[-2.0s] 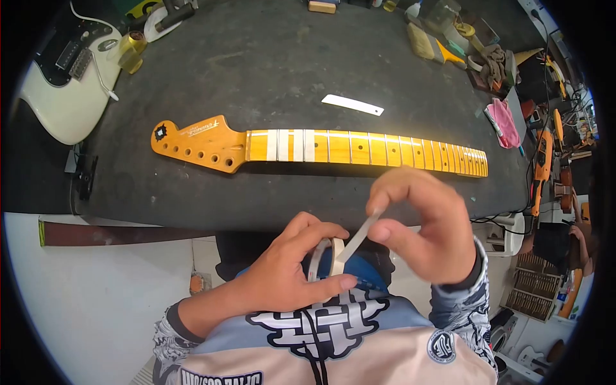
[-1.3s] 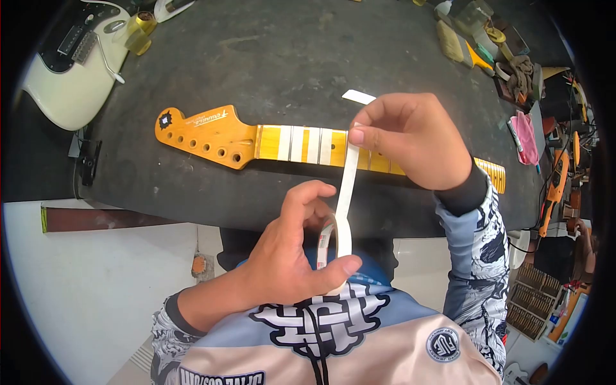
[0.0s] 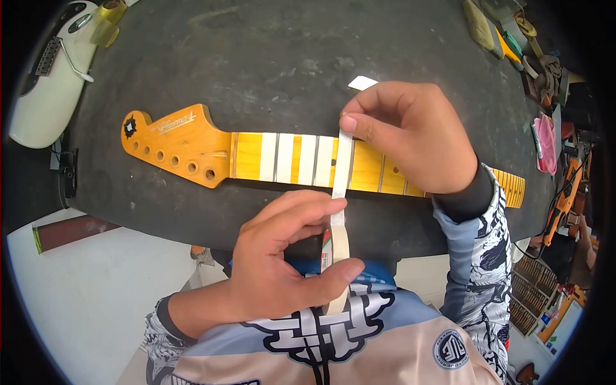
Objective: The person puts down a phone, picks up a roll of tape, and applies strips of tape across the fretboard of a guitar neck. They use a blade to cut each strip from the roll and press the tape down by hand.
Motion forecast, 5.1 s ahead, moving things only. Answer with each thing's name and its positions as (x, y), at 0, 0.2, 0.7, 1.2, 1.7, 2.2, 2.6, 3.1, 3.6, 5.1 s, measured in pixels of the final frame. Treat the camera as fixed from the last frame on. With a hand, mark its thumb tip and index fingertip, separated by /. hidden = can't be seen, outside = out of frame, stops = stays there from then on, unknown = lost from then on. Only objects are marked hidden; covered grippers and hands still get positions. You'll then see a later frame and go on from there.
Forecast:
right hand: (347, 123)/(350, 121) (347, 121)/(350, 120) (346, 121)/(349, 120) (346, 122)/(352, 124) (347, 122)/(353, 124) (344, 123)/(353, 123) (346, 123)/(355, 123) (345, 120)/(350, 119) (344, 122)/(348, 121) (378, 107)/(382, 103)

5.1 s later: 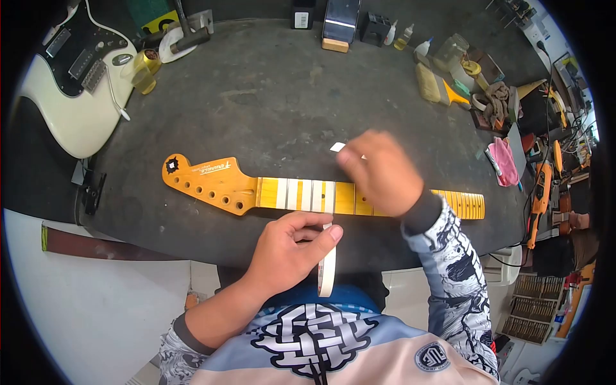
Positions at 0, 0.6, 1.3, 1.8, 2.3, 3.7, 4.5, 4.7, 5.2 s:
roll of masking tape: (326, 264) (324, 263) (346, 260) (334, 264) (333, 267) (331, 264) (330, 274) (324, 278) (316, 286)
snap-off utility blade: (341, 148) (358, 154) (359, 153) (402, 224) (382, 251) (345, 229) (340, 230) (360, 201) (363, 146)
left hand: (333, 232)/(331, 221) (328, 225)/(332, 225) (358, 272)/(332, 229) (325, 248)/(328, 230) (325, 250)/(335, 224) (321, 248)/(324, 226) (321, 253)/(322, 239) (317, 255)/(322, 245) (309, 262)/(320, 256)
right hand: (347, 159)/(350, 157) (368, 156)/(370, 151) (369, 154)/(372, 153) (401, 235)/(400, 228) (385, 263)/(374, 256) (371, 241)/(362, 226) (367, 236)/(363, 223) (373, 198)/(375, 189) (349, 194)/(352, 168)

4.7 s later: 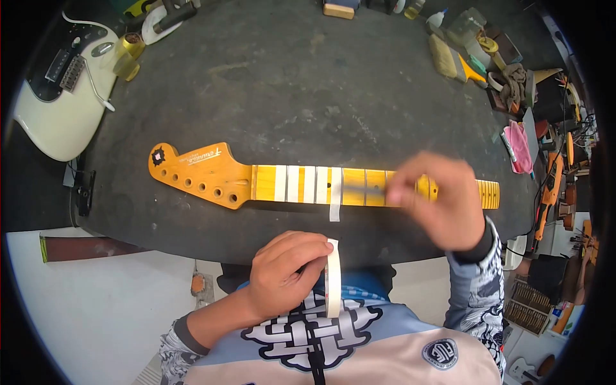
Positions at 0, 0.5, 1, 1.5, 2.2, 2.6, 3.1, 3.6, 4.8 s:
roll of masking tape: (332, 281) (323, 289) (325, 292) (319, 285) (312, 274) (326, 284) (331, 295) (348, 313) (343, 274)
snap-off utility blade: (373, 192) (366, 118) stops
left hand: (324, 253)/(330, 245) (315, 260)/(327, 258) (319, 263)/(332, 261) (316, 261)/(321, 251) (317, 250)/(310, 224) (324, 262)/(303, 225) (331, 267)/(318, 237) (336, 290)/(337, 262) (376, 299)/(361, 237)
right hand: (390, 190)/(392, 180) (361, 185)/(365, 153) (337, 213)/(346, 169) (338, 211)/(345, 172) (330, 211)/(343, 170) (361, 253)/(373, 225) (349, 268)/(345, 252) (398, 313)/(407, 309) (354, 158)/(360, 159)

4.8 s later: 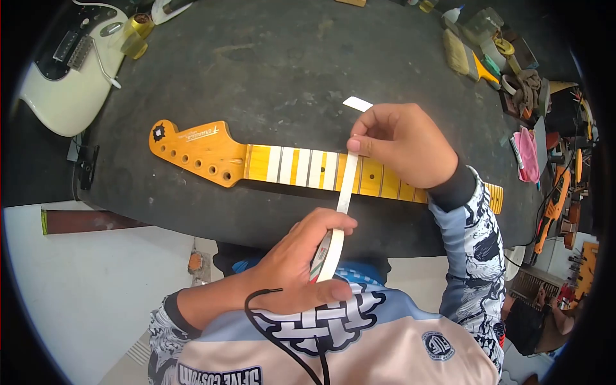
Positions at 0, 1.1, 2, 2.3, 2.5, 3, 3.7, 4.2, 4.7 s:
roll of masking tape: (327, 262) (328, 249) stops
left hand: (356, 292)/(350, 226) (349, 271)/(342, 200) (345, 280)/(340, 203) (342, 276)/(340, 203) (342, 275)/(341, 203) stops
right hand: (350, 144)/(357, 146) (346, 137)/(346, 138) stops

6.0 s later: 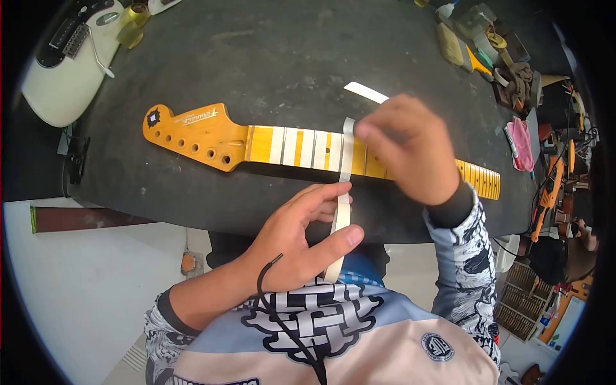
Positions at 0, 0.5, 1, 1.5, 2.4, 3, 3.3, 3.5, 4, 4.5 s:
roll of masking tape: (336, 244) (338, 241) (341, 243) (341, 244) (340, 241) (328, 261) (294, 282) (272, 280) (276, 291) (279, 304)
snap-off utility blade: (369, 93) (369, 93) (373, 96) (385, 126) (354, 192) (377, 185) (385, 111) stops
left hand: (353, 233)/(348, 186) (353, 226)/(349, 188) (358, 230)/(352, 199) (359, 230)/(342, 200) (359, 229)/(343, 197) (337, 274)/(333, 215) (279, 299)/(304, 226) (240, 282)/(287, 222) (246, 291)/(296, 237) (247, 307)/(299, 252)
right hand: (362, 133)/(363, 122) (350, 139)/(353, 138) (385, 105)/(390, 98) (410, 142)/(413, 132) (390, 210)/(381, 193) (399, 191)/(400, 178) (399, 114)/(402, 102) (363, 163)/(363, 137) (346, 176)/(353, 144) (343, 181)/(354, 149)

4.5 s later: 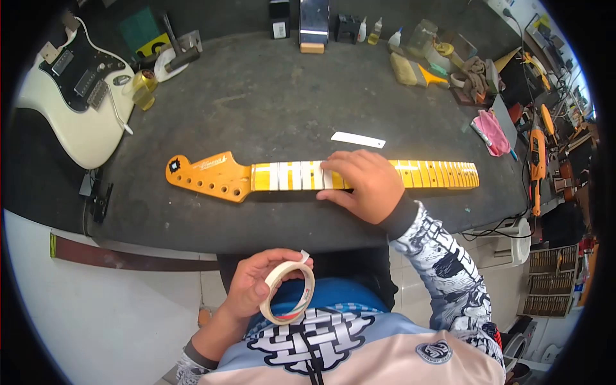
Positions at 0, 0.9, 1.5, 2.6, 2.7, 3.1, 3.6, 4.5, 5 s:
roll of masking tape: (287, 293) (341, 284) (364, 300) (342, 267) (352, 264) (343, 236) (342, 223) stops
left hand: (259, 287)/(300, 254) (352, 308)/(337, 239) (364, 310)/(354, 263) (346, 247)/(344, 216) (348, 241)/(356, 227) (361, 240)/(347, 197) (360, 235)/(343, 194) (359, 236)/(341, 197) (357, 235)/(340, 198)
right hand: (326, 194)/(328, 167) (360, 260)/(353, 249) (385, 263)/(384, 256) (350, 173)/(350, 171) (344, 166)/(344, 166) (336, 147)/(337, 150) stops

